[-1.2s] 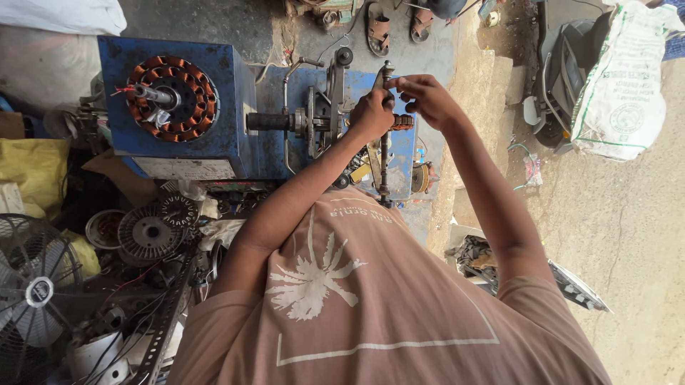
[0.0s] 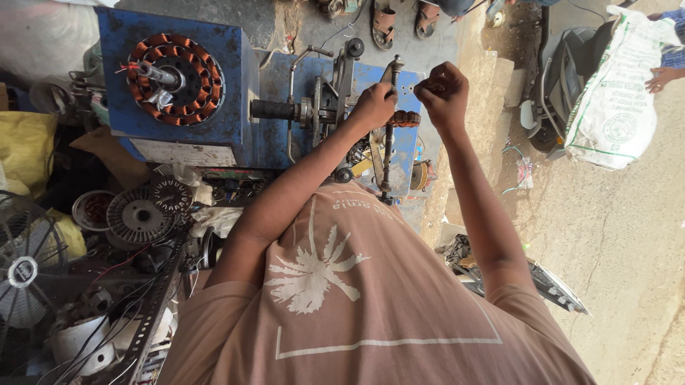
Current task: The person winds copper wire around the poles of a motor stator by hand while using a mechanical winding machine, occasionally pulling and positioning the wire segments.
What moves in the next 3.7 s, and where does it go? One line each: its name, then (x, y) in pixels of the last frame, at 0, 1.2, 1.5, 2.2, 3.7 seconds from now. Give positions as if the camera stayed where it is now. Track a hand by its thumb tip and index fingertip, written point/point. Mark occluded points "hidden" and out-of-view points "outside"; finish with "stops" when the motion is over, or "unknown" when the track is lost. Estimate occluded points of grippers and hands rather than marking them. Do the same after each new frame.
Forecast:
copper-wound stator with shaft: (400, 119) (401, 116) (399, 116) (399, 114) (292, 240)
left hand: (394, 94)/(391, 94) (390, 101)/(390, 88) (392, 100)/(393, 88) (384, 98)/(385, 90) (254, 222)/(304, 199)
right hand: (416, 86)/(431, 83) (388, 124)/(400, 134) (387, 122)/(400, 137) (393, 141)/(396, 139) (320, 259)/(322, 248)

